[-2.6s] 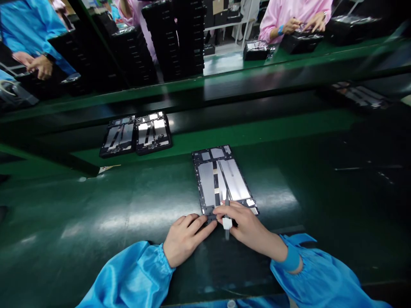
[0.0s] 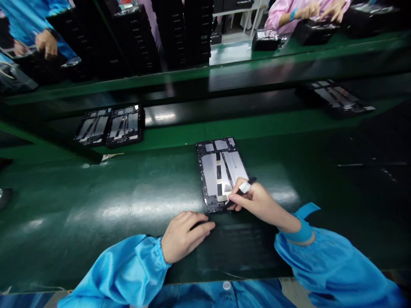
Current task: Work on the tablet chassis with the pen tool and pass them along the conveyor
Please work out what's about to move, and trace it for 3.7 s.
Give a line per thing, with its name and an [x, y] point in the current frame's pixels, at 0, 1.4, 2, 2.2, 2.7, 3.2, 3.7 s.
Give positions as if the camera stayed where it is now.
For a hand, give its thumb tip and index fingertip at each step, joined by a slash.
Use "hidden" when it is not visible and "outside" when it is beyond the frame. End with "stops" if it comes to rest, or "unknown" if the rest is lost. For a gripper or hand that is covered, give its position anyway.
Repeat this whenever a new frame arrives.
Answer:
black pen tool with white tape: [241, 191] [225, 185] [242, 189] [243, 188] [242, 190] [243, 190] [276, 182]
open tablet chassis: [223, 175] [223, 172] [223, 172] [223, 172] [224, 171] [224, 171] [224, 158]
left hand: [207, 232]/[213, 225] [207, 220]/[212, 214] [205, 221]/[215, 212] [205, 220]/[214, 211] [205, 219]/[216, 210] [209, 218]/[220, 208] [224, 187]/[226, 177]
right hand: [225, 198]/[232, 198] [214, 193]/[218, 195] [228, 194]/[233, 197] [228, 193]/[232, 195] [228, 195]/[233, 198] [230, 193]/[235, 198] [261, 177]/[264, 180]

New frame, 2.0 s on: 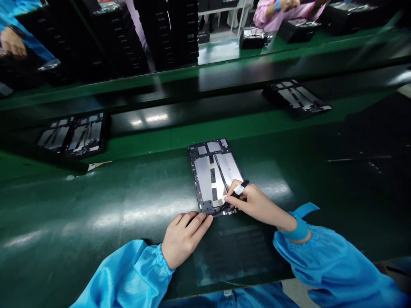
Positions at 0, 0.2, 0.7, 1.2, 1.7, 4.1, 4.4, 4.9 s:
black pen tool with white tape: [237, 192] [238, 191] [237, 193] [239, 193] [270, 183] [259, 166] [275, 181] [266, 195]
open tablet chassis: [216, 176] [217, 176] [218, 175] [218, 176] [217, 161] [172, 112] stops
open tablet chassis: [88, 134] [88, 134] [88, 134] [88, 134] [88, 134] [182, 184] [217, 175] [222, 182]
left hand: [201, 228]/[211, 217] [201, 228]/[211, 217] [202, 227]/[213, 216] [205, 224]/[217, 213] [219, 190]/[221, 180] [180, 205]/[179, 196] [211, 221]/[213, 216] [207, 224]/[200, 194]
right hand: [224, 198]/[229, 201] [223, 197]/[228, 199] [223, 199]/[229, 202] [225, 198]/[230, 202] [256, 179]/[259, 181] [244, 162]/[237, 157] [265, 174]/[256, 166] [253, 207]/[250, 184]

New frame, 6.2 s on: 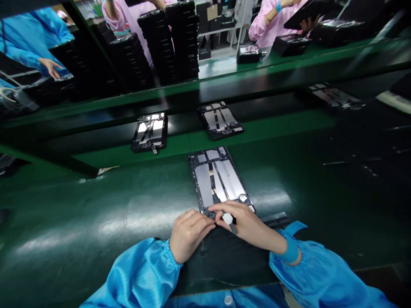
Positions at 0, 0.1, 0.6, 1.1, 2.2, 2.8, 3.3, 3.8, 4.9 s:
black pen tool with white tape: [228, 218] [228, 218] [225, 222] [224, 219] [252, 218] [245, 224] [220, 231] [233, 222] [222, 196]
left hand: [212, 225]/[214, 222] [213, 225]/[213, 223] [207, 228]/[212, 221] [202, 232]/[213, 223] [202, 231]/[212, 222] [200, 237]/[208, 229] [199, 267]/[211, 261] [199, 266]/[210, 261] [205, 232]/[210, 226]
right hand: [218, 219]/[209, 211] [218, 219]/[209, 211] [228, 219]/[208, 212] [226, 218]/[209, 209] [239, 217]/[232, 216] [230, 226]/[226, 225] [209, 238]/[213, 239] [218, 224]/[223, 228] [210, 208]/[217, 206]

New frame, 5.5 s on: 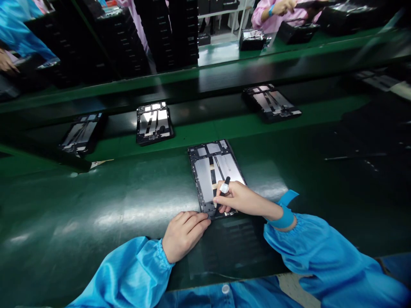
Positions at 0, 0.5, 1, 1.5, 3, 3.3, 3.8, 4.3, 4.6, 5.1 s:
black pen tool with white tape: [223, 191] [226, 189] [239, 194] [241, 193] [263, 179] [254, 177] [247, 175] [251, 172] [262, 179] [272, 186]
open tablet chassis: [218, 177] [217, 176] [218, 176] [220, 175] [180, 123] [156, 112] stops
open tablet chassis: [154, 122] [154, 122] [154, 122] [154, 122] [154, 122] [103, 127] [143, 148] [181, 167] [203, 178] [215, 179]
left hand: [204, 227]/[210, 222] [202, 228]/[213, 219] [202, 223]/[212, 218] [202, 223]/[216, 216] [192, 150]/[192, 142] [125, 128]/[120, 129] unknown
right hand: [210, 203]/[217, 201] [215, 198]/[221, 198] [225, 199]/[229, 203] [227, 198]/[231, 203] [247, 173]/[246, 170] [238, 173]/[236, 173] [234, 171]/[230, 170] [239, 167]/[231, 164] [253, 174]/[242, 166] [258, 184]/[251, 174]

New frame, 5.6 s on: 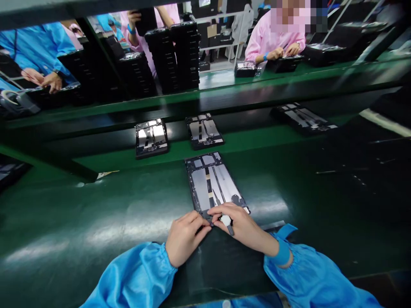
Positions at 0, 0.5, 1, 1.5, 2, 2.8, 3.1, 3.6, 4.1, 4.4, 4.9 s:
black pen tool with white tape: [225, 220] [222, 222] [224, 220] [239, 223] [248, 219] [236, 232] [228, 239] [219, 237] [225, 234] [229, 198] [219, 198]
left hand: [209, 226]/[207, 226] [199, 234]/[208, 223] [199, 234]/[212, 224] [202, 234]/[212, 224] [202, 234]/[212, 225] [201, 275]/[212, 268] [204, 275]/[216, 271] [203, 273]/[216, 270] [203, 274]/[216, 271] [201, 243]/[207, 237] [202, 234]/[206, 228]
right hand: [215, 220]/[207, 214] [217, 220]/[206, 216] [218, 220]/[208, 215] [228, 221]/[220, 216] [235, 218]/[232, 220] [223, 240]/[222, 242] [213, 249]/[214, 249] [209, 245]/[214, 246] [212, 241]/[218, 246] [215, 208]/[222, 209] [206, 209]/[213, 210]

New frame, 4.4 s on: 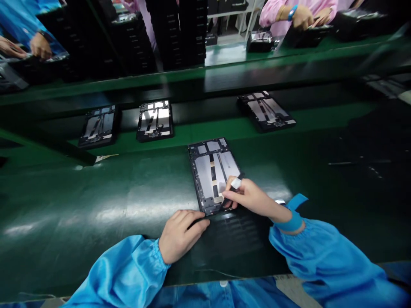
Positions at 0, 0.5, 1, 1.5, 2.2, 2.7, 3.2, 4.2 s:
black pen tool with white tape: [234, 187] [223, 186] [223, 186] [227, 185] [239, 189] [240, 189] [238, 189] [233, 191]
open tablet chassis: [216, 175] [216, 175] [215, 175] [215, 174] [216, 173] [217, 173] [217, 173] [166, 133]
left hand: [203, 229]/[209, 223] [204, 220]/[209, 215] [204, 220]/[208, 214] [202, 221]/[212, 214] [203, 220]/[213, 213] [203, 220]/[214, 213] [206, 219]/[215, 211] [176, 156]/[179, 147]
right hand: [219, 196]/[226, 197] [210, 197]/[216, 197] [212, 197]/[217, 198] [217, 193]/[221, 195] [226, 194]/[229, 199] [225, 196]/[230, 199] [224, 195]/[230, 200] [226, 190]/[227, 196]

